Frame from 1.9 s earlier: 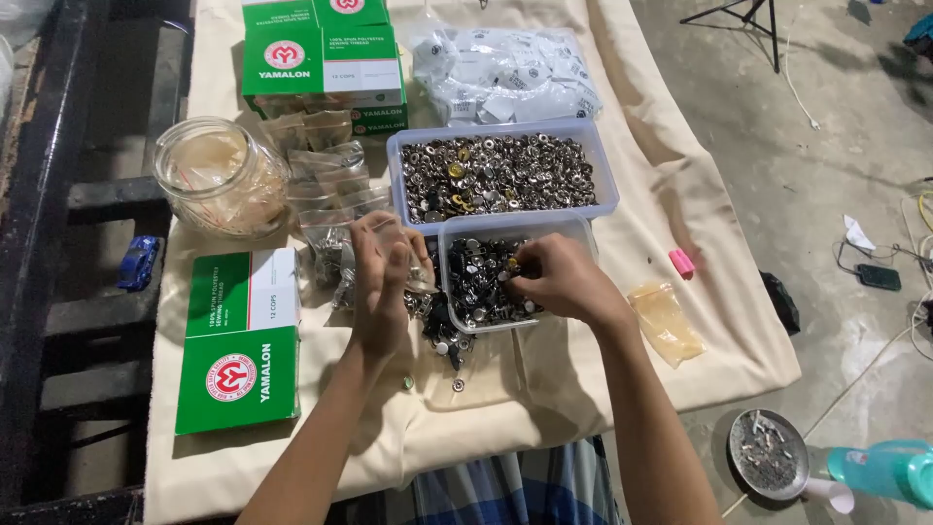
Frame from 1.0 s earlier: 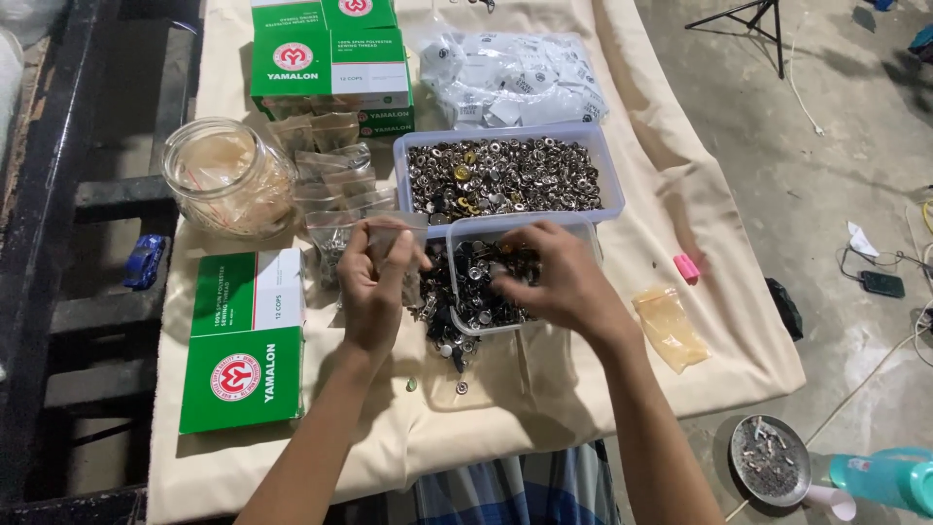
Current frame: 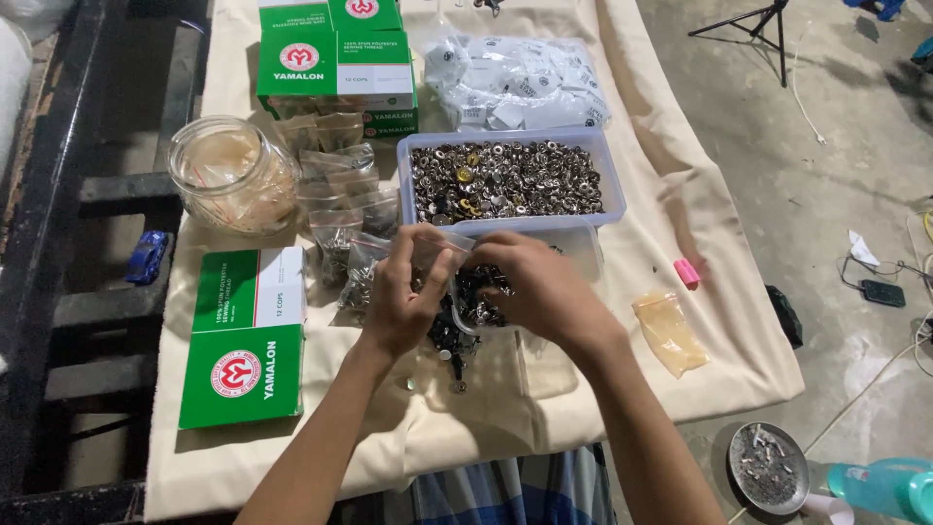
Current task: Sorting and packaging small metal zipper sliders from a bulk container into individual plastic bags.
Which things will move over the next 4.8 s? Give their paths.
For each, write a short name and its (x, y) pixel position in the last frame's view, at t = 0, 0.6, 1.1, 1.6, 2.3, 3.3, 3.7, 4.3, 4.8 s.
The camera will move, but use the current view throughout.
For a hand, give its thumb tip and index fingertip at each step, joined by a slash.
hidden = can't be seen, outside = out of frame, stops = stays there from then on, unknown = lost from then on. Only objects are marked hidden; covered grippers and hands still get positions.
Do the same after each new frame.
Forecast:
small zip bag filled with metal parts: (434, 262) (431, 262) (404, 255) (388, 245) (337, 282) (333, 295) stops
left hand: (451, 252)/(448, 239) (442, 253)/(438, 245) (404, 233)/(408, 225) (378, 228)/(383, 221) (335, 304)/(287, 269) (418, 397)/(421, 374) (418, 339)/(392, 285) (260, 161)/(252, 198) (177, 163)/(192, 164)
right hand: (481, 296)/(466, 268) (514, 283)/(505, 266) (493, 278)/(491, 277) (516, 254)/(510, 245) (345, 268)/(348, 262) (434, 386)/(427, 375) (444, 364)/(436, 354) (418, 297)/(418, 299) (412, 297)/(420, 297)

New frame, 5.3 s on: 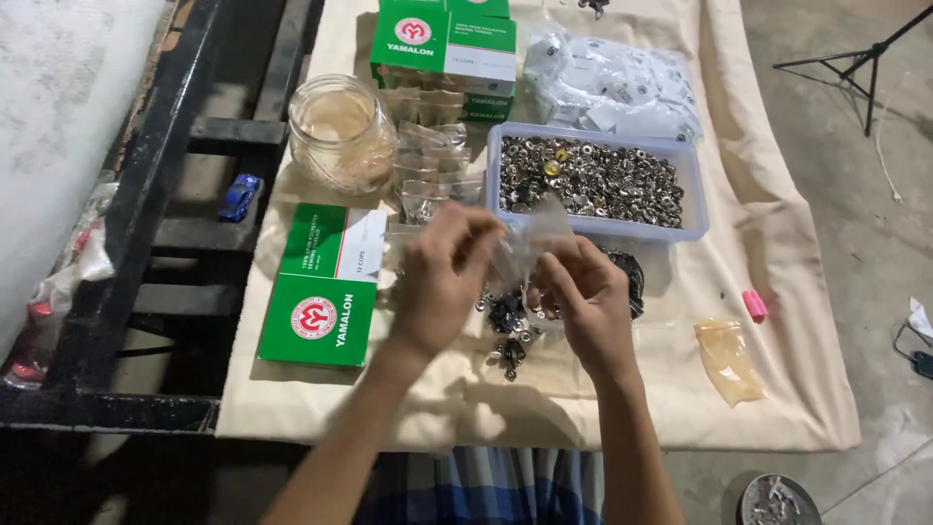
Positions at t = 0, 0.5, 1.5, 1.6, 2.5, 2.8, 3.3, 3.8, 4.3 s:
small clear zip bag: (528, 245) (544, 256) (562, 254) (549, 258) (498, 310) (510, 320) (521, 330) (518, 331) (513, 304)
left hand: (493, 225)/(500, 228) (530, 268)/(529, 270) (516, 261)/(517, 251) (521, 261)/(546, 259) (486, 320)/(483, 272) (502, 330)/(505, 288) (526, 330)/(531, 299) (526, 328)/(533, 301) (523, 321)/(515, 271)
right hand: (545, 257)/(534, 252) (567, 248)/(545, 263) (607, 250)/(600, 252) (569, 272)/(578, 275) (506, 354)/(522, 312) (508, 340)/(526, 311) (519, 336)/(524, 327) (511, 334)/(511, 318) (541, 336)/(540, 311)

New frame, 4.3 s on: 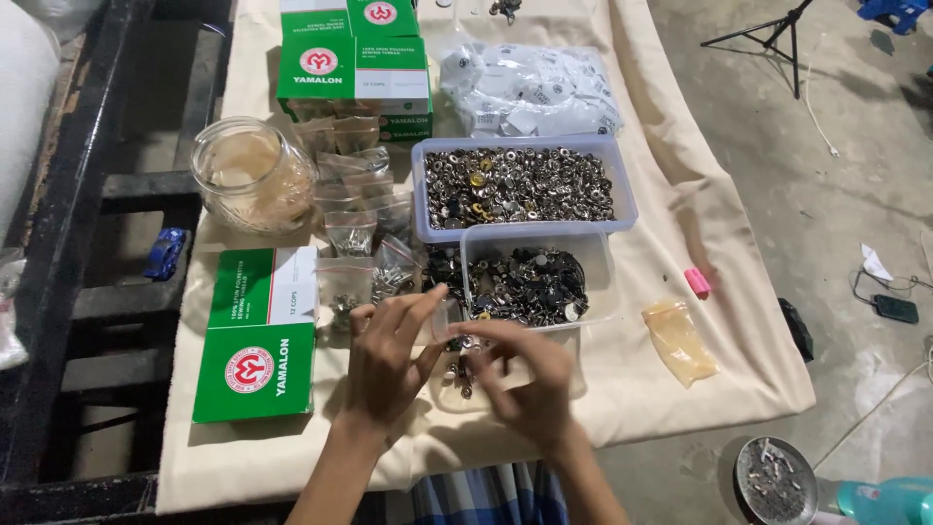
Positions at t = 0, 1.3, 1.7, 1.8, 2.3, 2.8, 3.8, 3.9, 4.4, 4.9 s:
small clear plastic tub of dark metal parts: (538, 277) (535, 281) (535, 282) (535, 280) (534, 279) (563, 275) stops
small clear zip bag: (445, 324) (440, 315) (437, 318) (432, 321) (409, 314) (416, 315) (443, 327) (443, 331) (434, 332) (399, 319)
left hand: (456, 340)/(442, 290) (462, 328)/(444, 291) (459, 331)/(444, 296) (455, 335)/(442, 294) (417, 315)/(418, 283) (432, 316)/(431, 293) (465, 344)/(452, 301) (470, 349)/(457, 304) (469, 347)/(451, 302) (396, 311)/(407, 286)
right hand: (472, 353)/(465, 328) (549, 263)/(539, 236) (546, 263)/(546, 236) (550, 269)/(552, 253) (543, 281)/(546, 267) (483, 340)/(487, 297) (487, 317)/(473, 311) (473, 323)/(460, 317) (465, 326)/(446, 298) (456, 377)/(461, 353)

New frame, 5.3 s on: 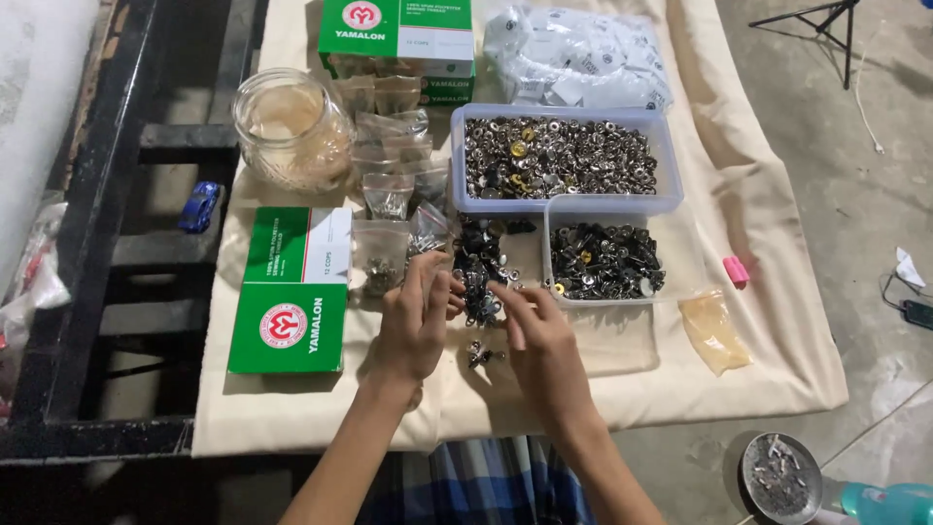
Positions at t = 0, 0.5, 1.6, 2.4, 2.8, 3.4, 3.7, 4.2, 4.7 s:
small clear zip bag: (440, 292) (443, 289) (469, 301) (458, 303) (467, 312) (462, 314) (460, 316) (465, 315) (427, 291)
left hand: (444, 275)/(454, 262) (446, 277)/(459, 258) (500, 322)/(487, 279) (455, 309)/(471, 281) (469, 302)/(487, 288) (494, 317)/(489, 296) (489, 303)/(490, 295) (495, 316)/(491, 297) (448, 279)/(441, 266)
right hand: (510, 313)/(489, 281) (499, 305)/(490, 292) (502, 304)/(487, 292) (505, 300)/(496, 278) (491, 304)/(491, 282) (496, 314)/(492, 302) (496, 315)/(477, 302) (492, 318)/(484, 297) (489, 324)/(487, 318)

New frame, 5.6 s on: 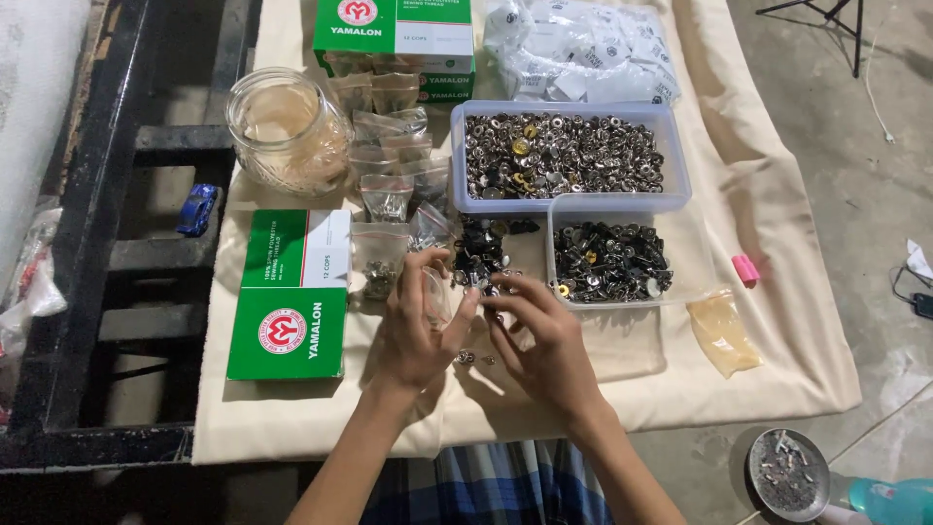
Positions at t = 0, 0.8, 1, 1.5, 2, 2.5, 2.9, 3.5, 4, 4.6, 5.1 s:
small clear zip bag: (439, 296) (454, 302) (448, 300) (448, 300) (454, 316) (460, 318) (457, 309) (433, 308) (433, 292) (418, 291) (409, 292)
left hand: (471, 290)/(451, 254) (449, 294)/(473, 269) (456, 293)/(472, 276) (483, 296)/(473, 282) (478, 306)/(479, 297) (474, 321)/(478, 301) (479, 322)/(468, 295) (467, 318)/(439, 279) (464, 290)/(434, 269) (441, 284)/(425, 263) (437, 291)/(416, 257)
right hand: (491, 322)/(481, 300) (490, 289)/(493, 276) (501, 291)/(494, 268) (504, 286)/(501, 274) (487, 317)/(461, 307) (475, 319)/(460, 314) (459, 342)/(453, 314) (471, 257)/(471, 228) (473, 250)/(478, 244) (470, 256)/(468, 239) (465, 244)/(459, 231)

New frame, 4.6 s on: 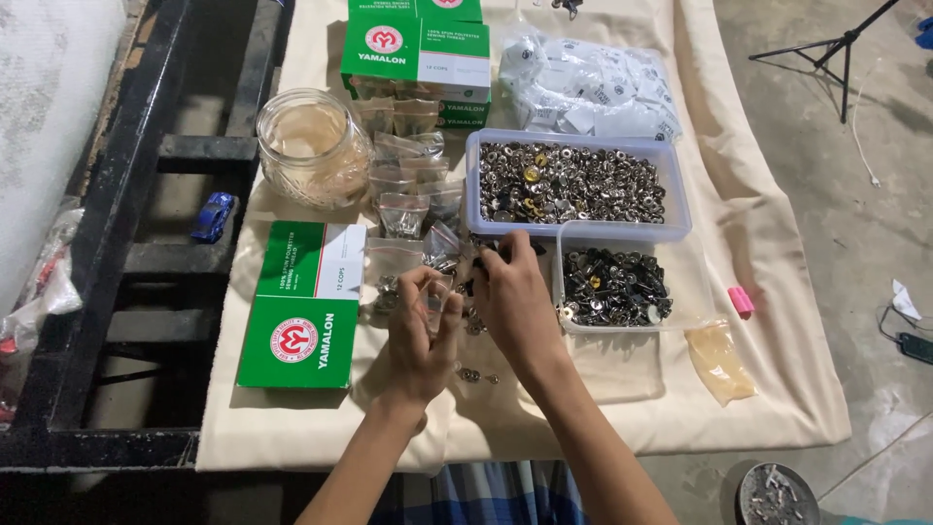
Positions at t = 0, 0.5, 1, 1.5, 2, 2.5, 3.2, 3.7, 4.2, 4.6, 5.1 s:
small clear zip bag: (433, 305) (427, 305) (462, 313) (474, 315) (473, 315) (427, 301) (459, 311) (464, 306) (461, 304) (457, 302) (465, 303)
left hand: (457, 299)/(440, 279) (455, 306)/(434, 272) (501, 326)/(472, 282) (500, 323)/(487, 291) (501, 328)/(482, 287) (442, 303)/(427, 268) (473, 314)/(461, 289) (478, 318)/(465, 282) (474, 305)/(458, 275) (472, 299)/(461, 272) (471, 314)/(466, 265)
right hand: (481, 273)/(479, 257) (478, 262)/(472, 250) (520, 327)/(525, 310) (510, 326)/(494, 306) (491, 331)/(499, 313) (495, 319)/(494, 311) (489, 320)/(501, 282) (506, 285)/(500, 280) (491, 292)/(491, 270) (490, 289)/(489, 277) (490, 294)/(490, 265)

